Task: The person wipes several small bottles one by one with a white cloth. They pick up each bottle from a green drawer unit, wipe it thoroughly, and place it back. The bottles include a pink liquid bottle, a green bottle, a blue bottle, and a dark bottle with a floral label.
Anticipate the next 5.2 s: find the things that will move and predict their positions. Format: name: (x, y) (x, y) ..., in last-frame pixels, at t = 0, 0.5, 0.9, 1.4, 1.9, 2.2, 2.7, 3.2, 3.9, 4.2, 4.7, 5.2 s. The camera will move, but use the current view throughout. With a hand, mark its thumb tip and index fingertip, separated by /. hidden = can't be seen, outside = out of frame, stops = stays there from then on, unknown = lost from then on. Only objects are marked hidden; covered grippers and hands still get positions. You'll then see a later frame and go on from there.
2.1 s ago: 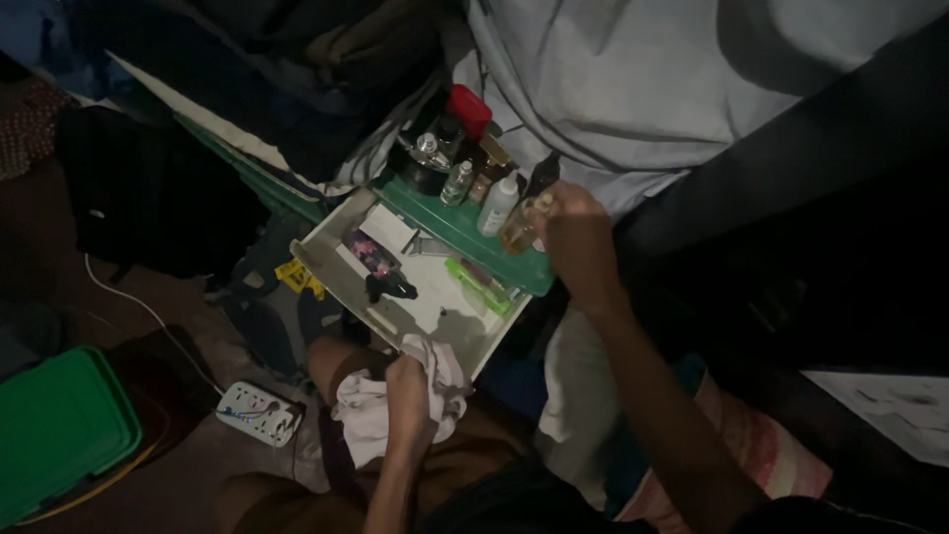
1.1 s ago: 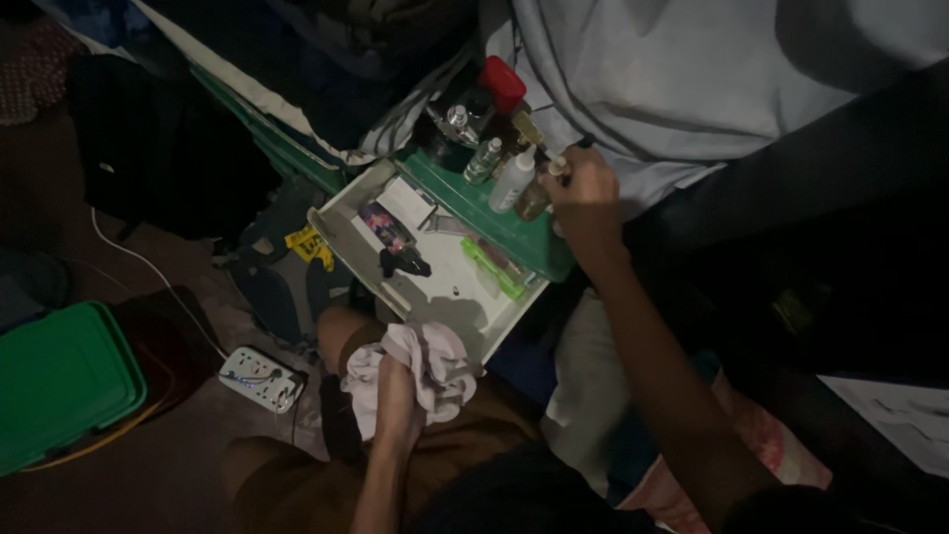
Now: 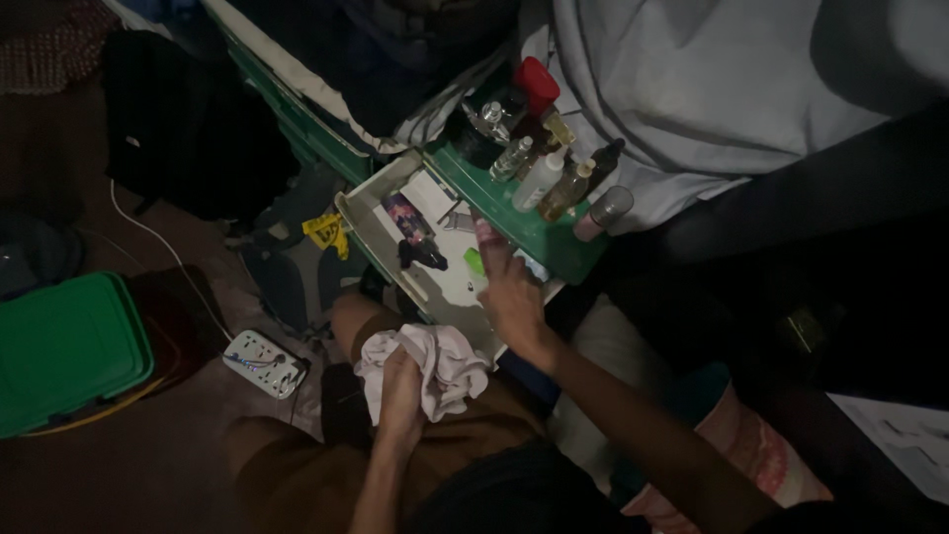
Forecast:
white cloth: (427, 371) (423, 370) (418, 359) (438, 373) (426, 359) (371, 363) (372, 360) (364, 361) (359, 351) (375, 359) (432, 399) (408, 391)
tall pink mist bottle: (497, 252) (488, 272) (483, 294) (416, 295) (339, 275) (240, 286) (214, 312) (260, 306) (162, 359) (268, 325) (290, 341) (235, 362)
left hand: (420, 343)/(440, 339) (408, 341)/(425, 346) (414, 329)/(429, 322) (466, 364)/(466, 327) (377, 339)/(385, 316) (322, 350)/(327, 326) (347, 339)/(338, 309) (326, 340)/(311, 320) (350, 354)/(317, 322) (400, 348)/(346, 320) (420, 380)/(422, 335) (419, 372)/(411, 336)
right hand: (479, 296)/(501, 252) (497, 300)/(516, 285) (558, 301)/(530, 252) (455, 249)/(427, 184) (449, 340)/(454, 341) (432, 358)/(419, 347) (404, 343)/(380, 335) (391, 341)/(373, 292) (386, 296)/(375, 228) (320, 306)/(321, 201) (321, 310)/(286, 210) (313, 370)/(254, 255)

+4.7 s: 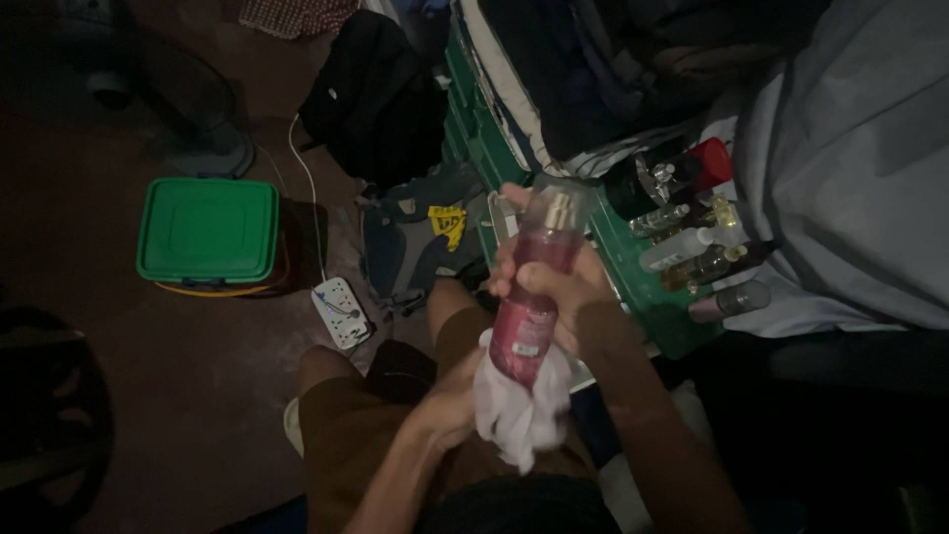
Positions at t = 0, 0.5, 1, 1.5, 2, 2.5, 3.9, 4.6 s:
white cloth: (522, 406) (517, 387) (479, 326) (450, 339) (465, 318) (467, 320) (465, 325) (431, 318)
tall pink mist bottle: (535, 289) (525, 283) (397, 281) (339, 278) (383, 284) (406, 276) (430, 294) (446, 330)
left hand: (526, 384)/(532, 346) (536, 375)/(539, 341) (456, 320)/(476, 297) (441, 315)/(453, 304) (468, 303)/(471, 293) (471, 307)/(470, 290) (456, 299)/(447, 261) (422, 285)/(404, 250)
right hand: (516, 279)/(512, 187) (494, 324)/(482, 210) (566, 282)/(593, 219) (494, 369)/(494, 385) (493, 359)/(504, 295) (471, 364)/(486, 297) (506, 386)/(507, 335) (503, 394)/(493, 357)

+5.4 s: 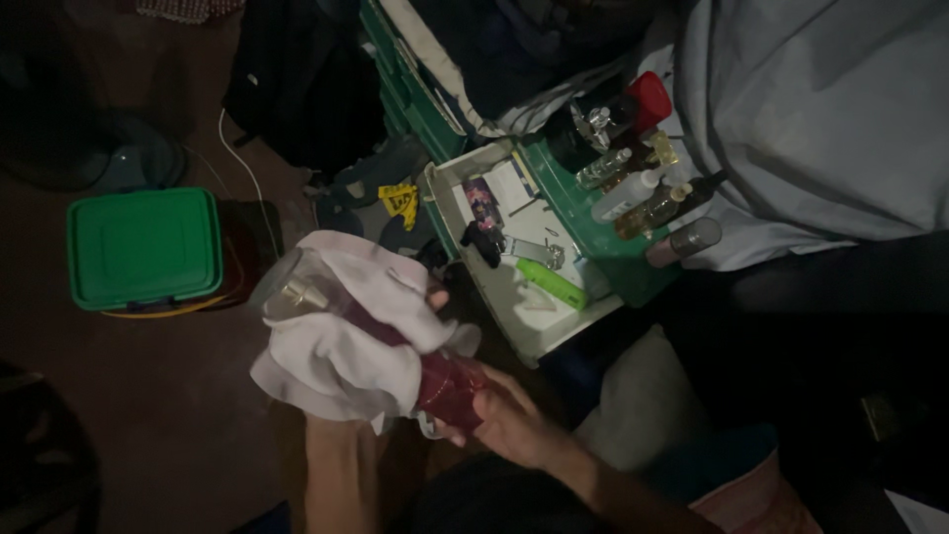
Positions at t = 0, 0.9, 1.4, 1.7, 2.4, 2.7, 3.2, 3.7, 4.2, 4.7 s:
white cloth: (348, 329) (436, 304) (396, 319) (432, 311) (521, 377) (544, 361) (542, 352) (517, 348) (518, 352) (440, 367)
tall pink mist bottle: (378, 341) (437, 329) (434, 366) (455, 364) (524, 296) (650, 332) (780, 161) (714, 172) (696, 173) (691, 146)
left hand: (392, 303)/(380, 256) (442, 273)/(419, 241) (441, 302)/(438, 280) (427, 296)/(428, 275) (569, 379)/(569, 358) (596, 374)/(593, 348) (554, 347)/(554, 342) (512, 337)/(503, 345) (517, 341)/(523, 341) (411, 356)/(428, 350)
right hand: (482, 390)/(431, 377) (439, 415)/(458, 353) (443, 448)/(434, 389) (459, 438)/(450, 370) (583, 397)/(611, 369) (708, 373)/(720, 330) (801, 155)/(842, 136) (726, 175)/(744, 166) (705, 187)/(733, 157) (677, 261)/(696, 243)

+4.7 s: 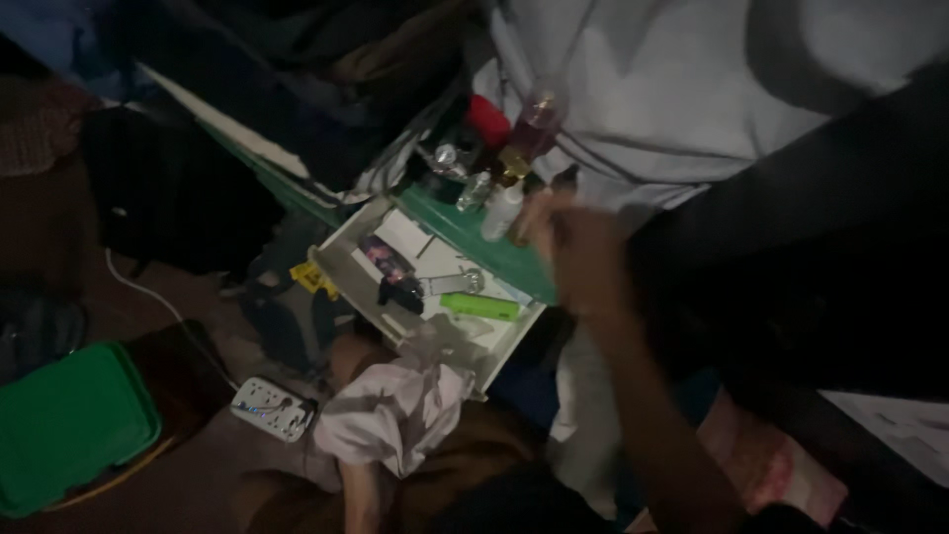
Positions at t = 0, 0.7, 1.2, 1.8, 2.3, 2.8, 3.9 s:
white cloth: (394, 415) (390, 420) (387, 395) (385, 384) (366, 395) (388, 382) (373, 431)
lime green bottle: (480, 306) (465, 295) (449, 300) (368, 366) (327, 365) (398, 345) (385, 367)
left hand: (361, 420)/(377, 404) (333, 458)/(353, 433) (342, 414)/(352, 395) (368, 369)/(381, 353) (326, 372)/(335, 349) (404, 392)/(402, 362) (374, 414)/(395, 381)
right hand: (535, 236)/(545, 211) (475, 294)/(470, 276) (458, 298)/(443, 292) (403, 369)/(393, 359) (402, 375)/(391, 349) (408, 338)/(393, 314) (362, 320)/(360, 321)

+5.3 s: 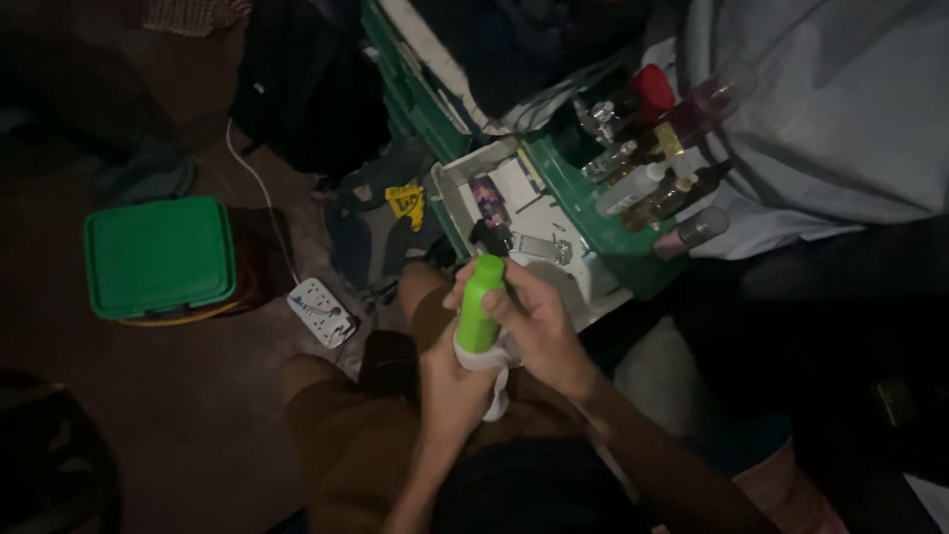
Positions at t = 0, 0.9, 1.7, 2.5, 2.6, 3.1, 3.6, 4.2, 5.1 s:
white cloth: (489, 368) (488, 350) (464, 315) (467, 336) (465, 321) (476, 325) (475, 330) (466, 296) (574, 308)
lime green bottle: (479, 309) (498, 306) (407, 303) (429, 328) (423, 315) (441, 323) (454, 326) (455, 270) (622, 284)
left hand: (492, 356)/(486, 322) (508, 359)/(502, 345) (462, 315)/(452, 288) (419, 312)/(452, 303) (447, 309)/(460, 304) (446, 312)/(449, 300) (443, 302)/(447, 295) (453, 261)/(467, 258) (606, 286)/(628, 283)
right hand: (488, 291)/(461, 269) (501, 293)/(493, 276) (479, 337)/(497, 301) (489, 346)/(467, 367) (484, 356)/(463, 348) (486, 365)/(458, 369) (494, 371)/(471, 363) (497, 350)/(490, 316) (611, 354)/(612, 321)

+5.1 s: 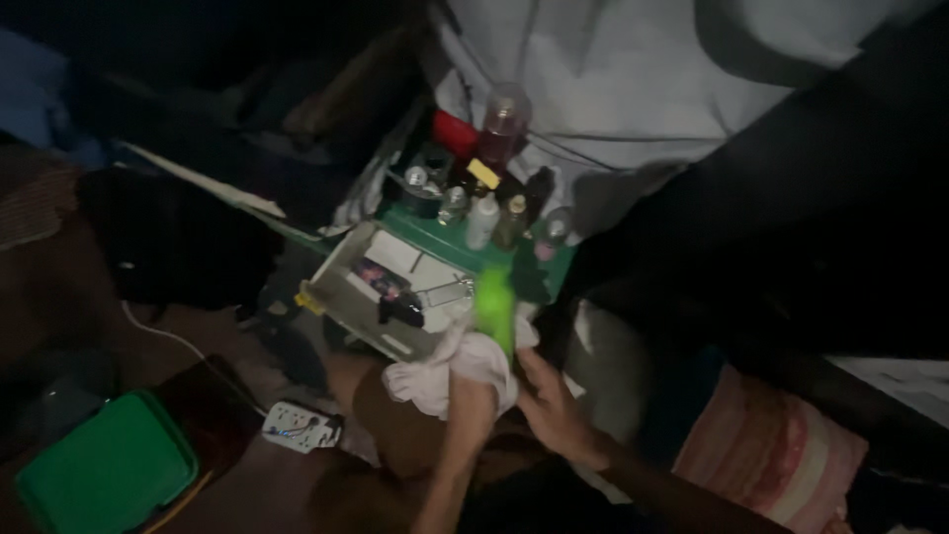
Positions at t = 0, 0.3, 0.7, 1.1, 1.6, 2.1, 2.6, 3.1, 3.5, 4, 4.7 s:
white cloth: (448, 374) (463, 360) (463, 364) (459, 375) (457, 383) (450, 389) (416, 412) (412, 413) (396, 418) (377, 422) (414, 425)
lime green bottle: (495, 311) (507, 305) (588, 307) (561, 259) (549, 244) (532, 243) stops
light blue spray bottle: hidden hidden hidden hidden hidden (517, 295) (490, 301) (467, 306) (433, 350) (420, 392) (451, 365)
left hand: (462, 342)/(482, 325) (497, 337)/(513, 327) (508, 332)/(508, 354) (483, 360)/(477, 344) (459, 394)/(461, 375) (426, 396)/(432, 391) (371, 434)/(398, 420) (366, 435)/(389, 415) (351, 432)/(371, 407) (356, 427)/(361, 388) (398, 441)/(409, 407)
right hand: (506, 384)/(499, 350) (555, 362)/(547, 340) (591, 314)/(598, 296) (551, 269)/(570, 242) (538, 255)/(560, 244) (527, 295)/(545, 301) (489, 310)/(487, 276) (471, 316)/(466, 284) (436, 366)/(428, 323) (428, 406)/(400, 340) (449, 372)/(443, 363)

